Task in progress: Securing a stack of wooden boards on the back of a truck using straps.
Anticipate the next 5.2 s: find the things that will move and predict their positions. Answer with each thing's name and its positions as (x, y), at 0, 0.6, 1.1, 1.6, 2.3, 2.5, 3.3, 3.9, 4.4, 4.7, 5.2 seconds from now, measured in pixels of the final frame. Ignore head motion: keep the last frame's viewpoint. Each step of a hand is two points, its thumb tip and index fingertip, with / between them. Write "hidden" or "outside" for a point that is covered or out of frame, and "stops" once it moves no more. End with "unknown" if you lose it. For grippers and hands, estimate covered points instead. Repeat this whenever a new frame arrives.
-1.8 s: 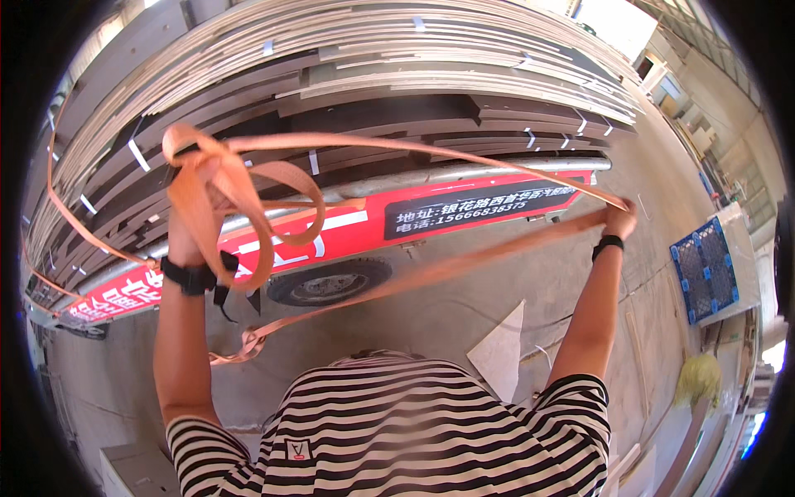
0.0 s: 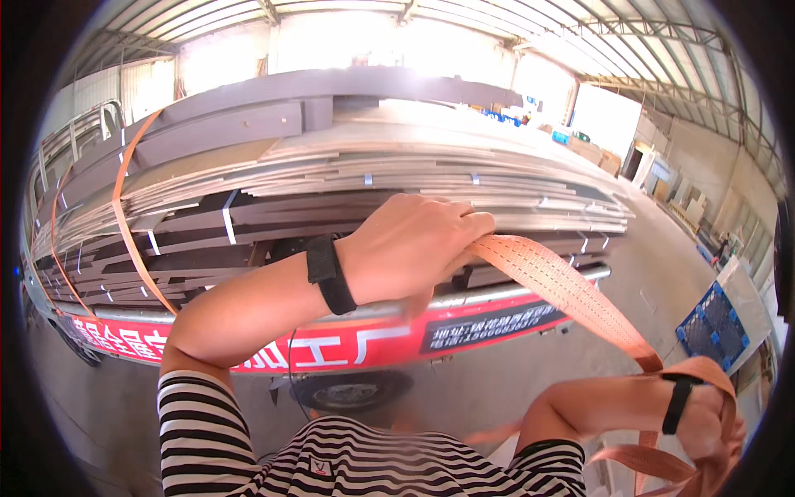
long orange tie-down strap: (584, 298) (437, 151) (420, 192) (417, 211) (446, 269) (452, 268) (527, 216) (614, 197) (627, 242) (639, 217) (632, 231)
left hand: (468, 242)/(469, 224) (421, 122)/(394, 130) (440, 108)/(418, 113) (410, 112)/(391, 108) unknown

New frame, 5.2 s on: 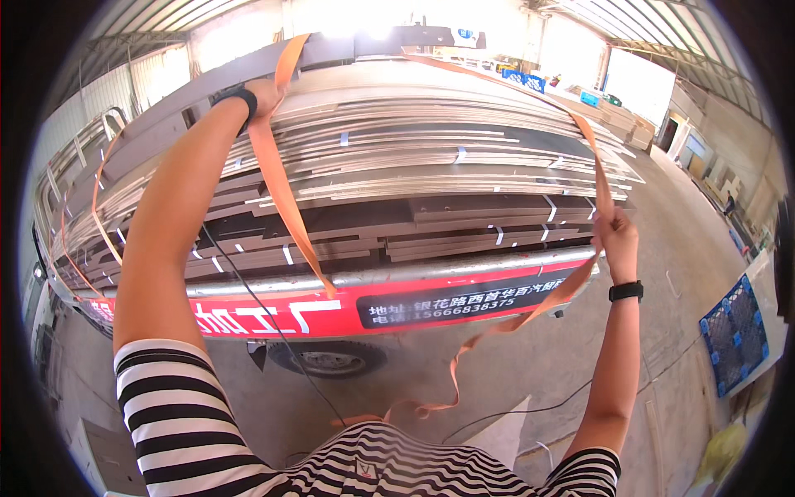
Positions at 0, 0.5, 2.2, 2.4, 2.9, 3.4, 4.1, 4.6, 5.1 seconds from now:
long orange tie-down strap: (602, 193) (617, 140) (512, 182) (513, 164) (513, 157) (517, 154) (514, 153) (458, 163) (409, 168)
left hand: (294, 81)/(264, 107) (294, 80)/(268, 102) (291, 85)/(270, 97) (293, 81)/(263, 101) (294, 80)/(266, 102) (293, 77)/(267, 100) (290, 77)/(263, 103) (256, 77)/(230, 99) (240, 85)/(213, 122)
right hand: (602, 210)/(602, 214) (645, 135)/(648, 143) (434, 401)/(434, 402) (428, 400)/(428, 403) (425, 402)/(425, 404) (419, 402)/(419, 404) (421, 407)/(421, 409) (459, 407)/(459, 410) (538, 313)/(535, 314)

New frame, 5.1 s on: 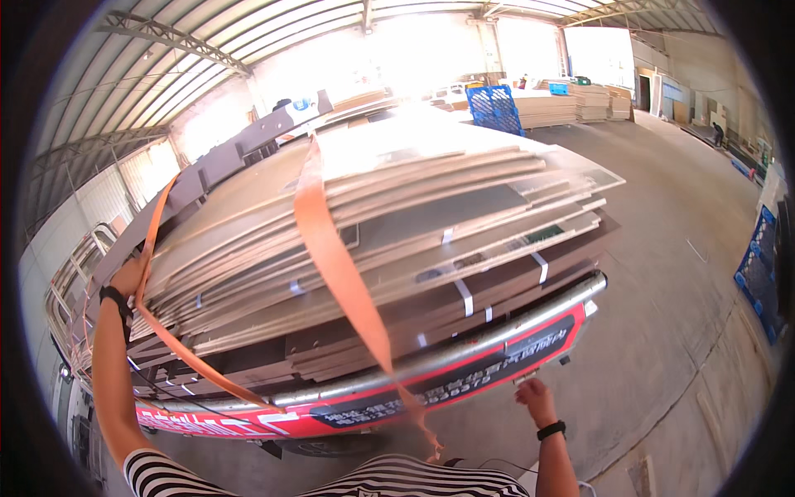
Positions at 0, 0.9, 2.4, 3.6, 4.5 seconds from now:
long orange tie-down strap: (335, 261) (254, 352) (289, 286) (366, 396) (522, 237)
left hand: (144, 240)/(141, 274) (253, 353)/(235, 351) (319, 325)/(312, 326) (404, 453)/(380, 423) (563, 382)/(564, 388)
right hand: (524, 382)/(522, 383) (597, 271)/(595, 260) (610, 265)/(608, 254) (536, 379)/(531, 377) (559, 288)/(531, 293)

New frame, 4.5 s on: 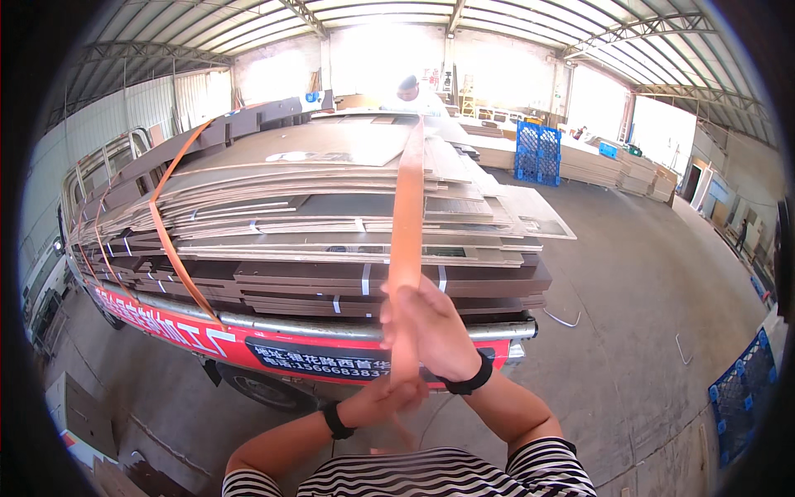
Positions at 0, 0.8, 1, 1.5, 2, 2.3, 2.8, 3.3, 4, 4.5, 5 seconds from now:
long orange tie-down strap: (406, 242) (350, 314) (344, 280) (336, 270) (301, 308) (305, 257) (361, 275) (363, 231) (434, 254) (437, 235) (438, 255)
left hand: (411, 381)/(422, 393) (371, 386)/(392, 377) (383, 422)/(390, 417) (359, 363)/(340, 334) (312, 376)/(302, 350) (289, 363)/(273, 316) (374, 386)/(383, 401) (398, 401)/(403, 413) (394, 419)/(398, 430) (408, 415)/(411, 423) (404, 422)/(407, 430)
right hand: (406, 288)/(387, 284) (304, 230)/(291, 243) (343, 318)/(331, 323) (325, 305)/(319, 307) (319, 268)/(279, 276) (305, 258)/(296, 259) (356, 305)/(349, 301) (370, 250)/(350, 251) (419, 282)/(408, 295) (409, 262)/(395, 282) (417, 288)/(403, 304)

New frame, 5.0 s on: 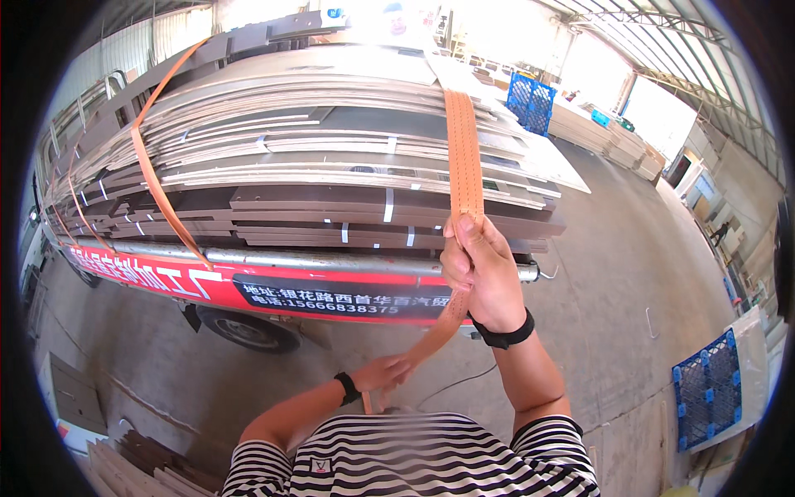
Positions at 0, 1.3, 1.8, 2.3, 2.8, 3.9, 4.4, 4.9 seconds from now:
long orange tie-down strap: (466, 186) (459, 209) (441, 188) (439, 187) (460, 150) (443, 179) (421, 207) (424, 203)
left hand: (407, 361)/(409, 369) (404, 305)/(403, 318) (391, 320)/(387, 336) (397, 338)/(394, 335) (396, 318)/(395, 322) (389, 333)/(388, 347) (389, 330)/(386, 342) (397, 344)/(401, 329)
right hand: (472, 214)/(452, 231) (451, 243)/(439, 258) (429, 226)/(425, 234) (439, 226)/(438, 232) (467, 180)/(448, 192) (446, 209)/(443, 204) (413, 273)/(404, 284) (412, 295)/(409, 287)

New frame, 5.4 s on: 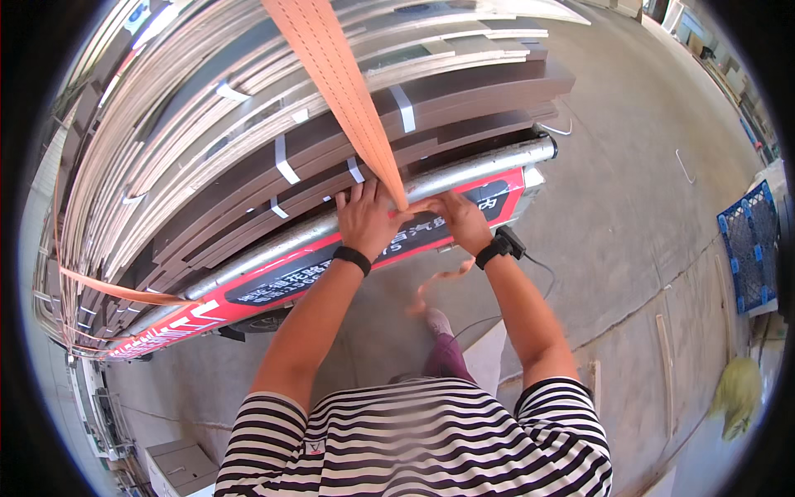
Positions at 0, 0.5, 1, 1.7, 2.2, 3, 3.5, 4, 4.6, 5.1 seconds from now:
long orange tie-down strap: (366, 130) (385, 140) (367, 131) (402, 117) (411, 117) (438, 119) (413, 121) (360, 156) (372, 188) (381, 190)
left hand: (410, 211)/(385, 185) (419, 212)/(394, 187) (392, 196)/(385, 182) (392, 192)/(396, 197) (374, 210)/(383, 206) (412, 238)/(411, 235) (408, 223)/(414, 208) (406, 218)/(426, 222) (386, 247)/(397, 252) (408, 253)/(410, 235)
right hand: (437, 208)/(435, 205) (397, 219)/(392, 219) (431, 208)/(424, 224) (423, 193)/(421, 186) (429, 201)/(424, 225) (410, 222)/(419, 216) (412, 219)/(415, 210) (433, 249)/(433, 251) (553, 229)/(547, 222) (680, 189)/(673, 182)

